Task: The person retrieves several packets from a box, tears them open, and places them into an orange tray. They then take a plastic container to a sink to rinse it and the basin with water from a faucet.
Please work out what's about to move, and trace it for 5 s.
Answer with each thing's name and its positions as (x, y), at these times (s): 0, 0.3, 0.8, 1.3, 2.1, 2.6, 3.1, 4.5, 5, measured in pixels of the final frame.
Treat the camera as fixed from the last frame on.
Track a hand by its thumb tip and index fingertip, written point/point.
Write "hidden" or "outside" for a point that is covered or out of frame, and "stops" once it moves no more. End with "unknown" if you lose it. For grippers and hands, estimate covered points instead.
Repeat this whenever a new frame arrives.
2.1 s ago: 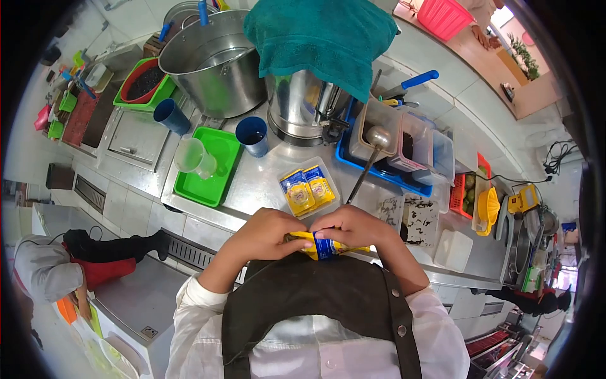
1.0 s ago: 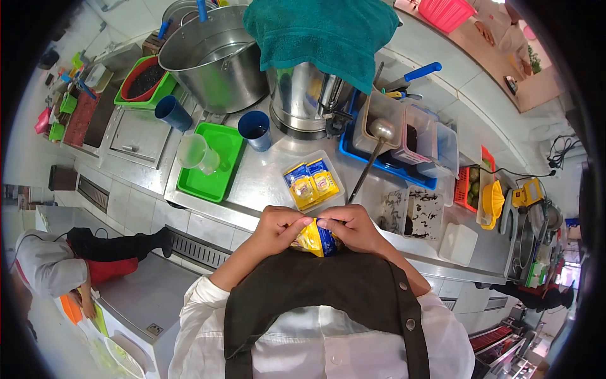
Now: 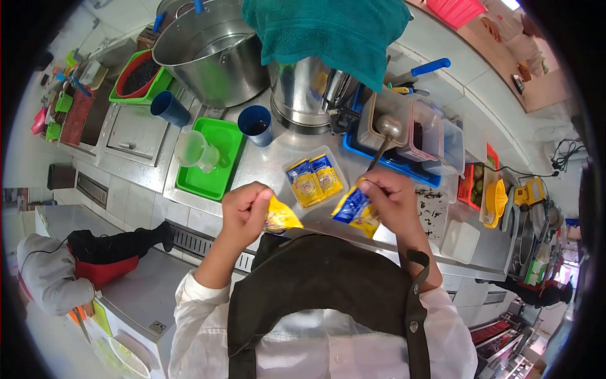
yellow and blue sachet: (280, 216) (304, 179) (302, 178) (294, 175) hidden hidden hidden hidden hidden
yellow and blue sachet: (358, 210) (338, 183) (324, 171) (327, 177) hidden hidden hidden hidden hidden
left hand: (270, 190)/(273, 199) (286, 157)/(290, 162) (311, 202)/(305, 180) (322, 194)/(324, 168) (227, 227)/(254, 212) (69, 178)/(77, 150) unknown
right hand: (360, 187)/(357, 188) (341, 158)/(340, 162) (334, 184)/(328, 170) (331, 199)/(328, 179) unknown

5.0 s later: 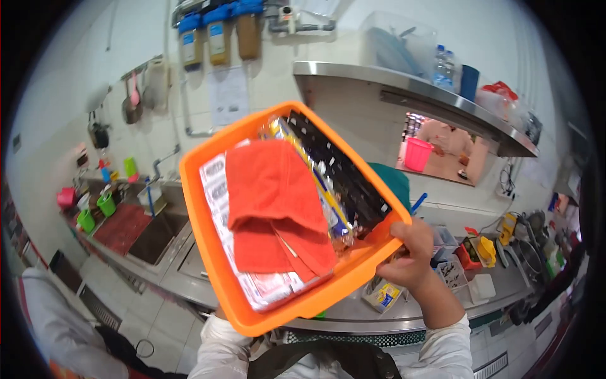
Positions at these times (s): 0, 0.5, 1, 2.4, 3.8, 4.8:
orange plastic tray: (292, 216) (338, 34) (334, 45) (443, 101) hidden hidden
strip of yellow and blue sachets: (412, 147) (412, 99) (384, 104) (453, 315) (415, 282) (418, 290)
clear plastic wrapper: hidden hidden hidden (448, 310) (424, 278) hidden
right hand: (364, 265)/(387, 235) (378, 40)/(401, 33) (361, 57)/(383, 48) (453, 306)/(454, 305) (423, 275)/(421, 281) (423, 281)/(421, 276)

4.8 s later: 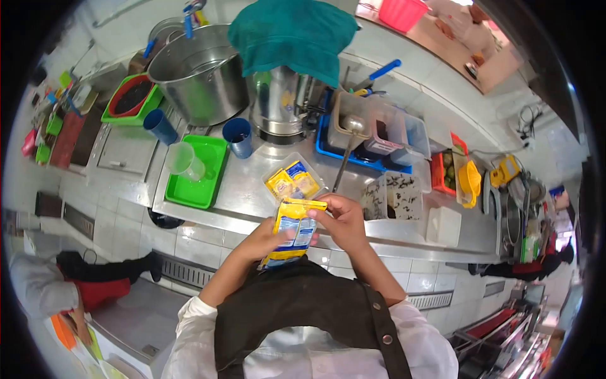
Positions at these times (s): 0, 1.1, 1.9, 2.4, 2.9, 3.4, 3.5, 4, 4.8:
strip of yellow and blue sachets: (294, 230) (134, 209) (159, 228) (324, 232) (287, 188) (270, 198) (265, 198) (234, 195) (300, 198)
clear plastic wrapper: hidden (149, 207) (103, 211) hidden hidden hidden hidden hidden hidden
yellow and blue sachet: hidden hidden hidden hidden (322, 193) (311, 235) (313, 235) (286, 179) hidden
left hand: (293, 226)/(310, 220) (158, 210)/(153, 211) (161, 260)/(171, 220) (281, 215)/(280, 215) (293, 190)/(294, 174) (310, 213)/(304, 213) (303, 211)/(300, 211) (227, 174)/(230, 187) (277, 199)/(282, 193)
right hand: (311, 217)/(312, 205) (123, 196)/(129, 199) (153, 201)/(158, 205) (389, 197)/(382, 196) (342, 197)/(339, 195) (310, 222)/(309, 220) (306, 221)/(304, 222) (294, 165)/(297, 164) (306, 203)/(309, 197)

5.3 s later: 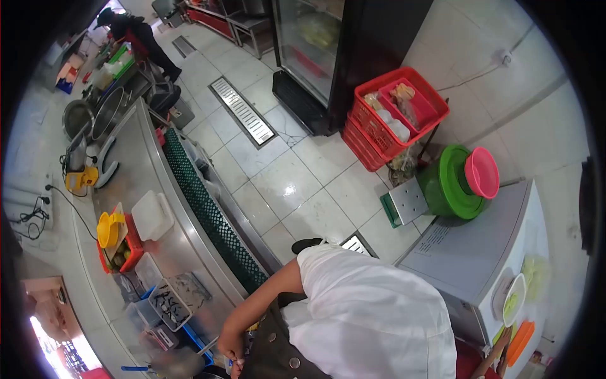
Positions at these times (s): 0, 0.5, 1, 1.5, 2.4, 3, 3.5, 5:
yellow and blue sachet: hidden (226, 360) outside outside outside hidden hidden hidden
yellow and blue sachet: hidden hidden hidden hidden (258, 372) (252, 367) outside outside
left hand: (213, 350)/(205, 347) outside outside outside outside outside outside outside
right hand: (245, 357)/(242, 357) (215, 347)/(216, 349) (225, 372)/(219, 375) outside outside (246, 370)/(242, 374) outside outside

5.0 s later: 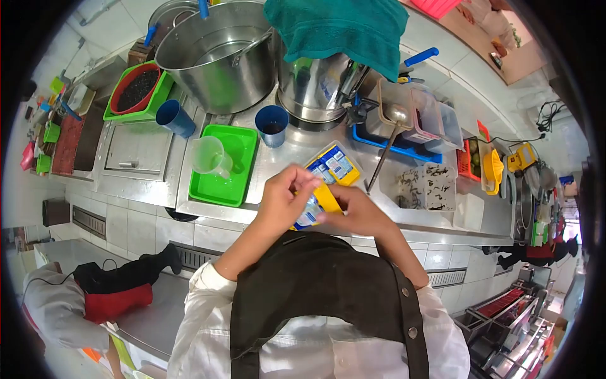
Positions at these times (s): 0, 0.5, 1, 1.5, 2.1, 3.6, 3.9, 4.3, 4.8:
strip of yellow and blue sachets: (315, 205) (339, 233) (294, 192) (319, 172) hidden hidden hidden hidden hidden
yellow and blue sachet: hidden (372, 242) (392, 217) (331, 164) (357, 172) stops
left hand: (317, 183)/(311, 181) (351, 218)/(345, 215) (283, 168)/(287, 176) (316, 186)/(305, 160) (360, 181)/(363, 155) (459, 230)/(449, 213) (469, 215)/(459, 213) (456, 215)/(455, 218) (451, 213)/(450, 219)
right hand: (320, 214)/(317, 205) (384, 245)/(381, 236) (400, 190)/(392, 194) (338, 172)/(337, 155) (459, 192)/(459, 185) (475, 216)/(473, 213) (477, 214)/(472, 216) (480, 219)/(476, 220) (487, 223)/(481, 219)

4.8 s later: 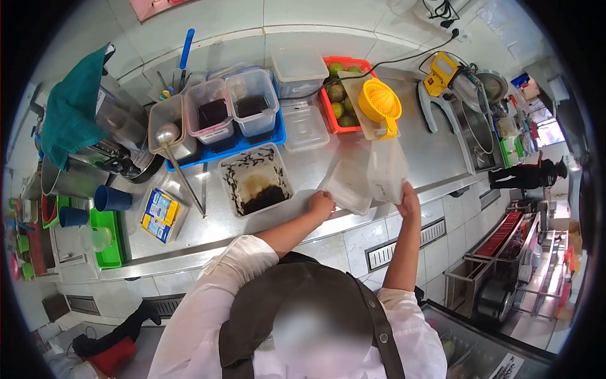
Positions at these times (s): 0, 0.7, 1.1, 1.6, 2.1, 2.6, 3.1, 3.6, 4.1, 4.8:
clear ribbed plastic lid: (347, 186) (148, 214) (152, 221) (148, 220) (165, 212) (135, 232) (153, 223) (141, 228) (117, 199) (248, 98)
translucent white plastic lid: (300, 63) (300, 63) (300, 63) (300, 63) (300, 63) (300, 63) (300, 63) (300, 63) (299, 65) (440, 83)
left hand: (330, 191)/(332, 199) (136, 263)/(146, 260) (169, 248)/(178, 250) (136, 228)/(124, 221) (162, 231)/(162, 229) (124, 252)/(124, 246) (136, 236)/(138, 232) (131, 244)/(135, 237) (89, 238)/(83, 226) (279, 61)/(267, 56)
right hand: (403, 179)/(394, 176) (319, 179)/(319, 163) (163, 211)/(152, 192) (161, 213)/(154, 196) (175, 210)/(178, 198) (161, 239)/(149, 210) (168, 226)/(159, 204) (163, 238)/(154, 229) (316, 74)/(328, 74) (448, 114)/(449, 116)

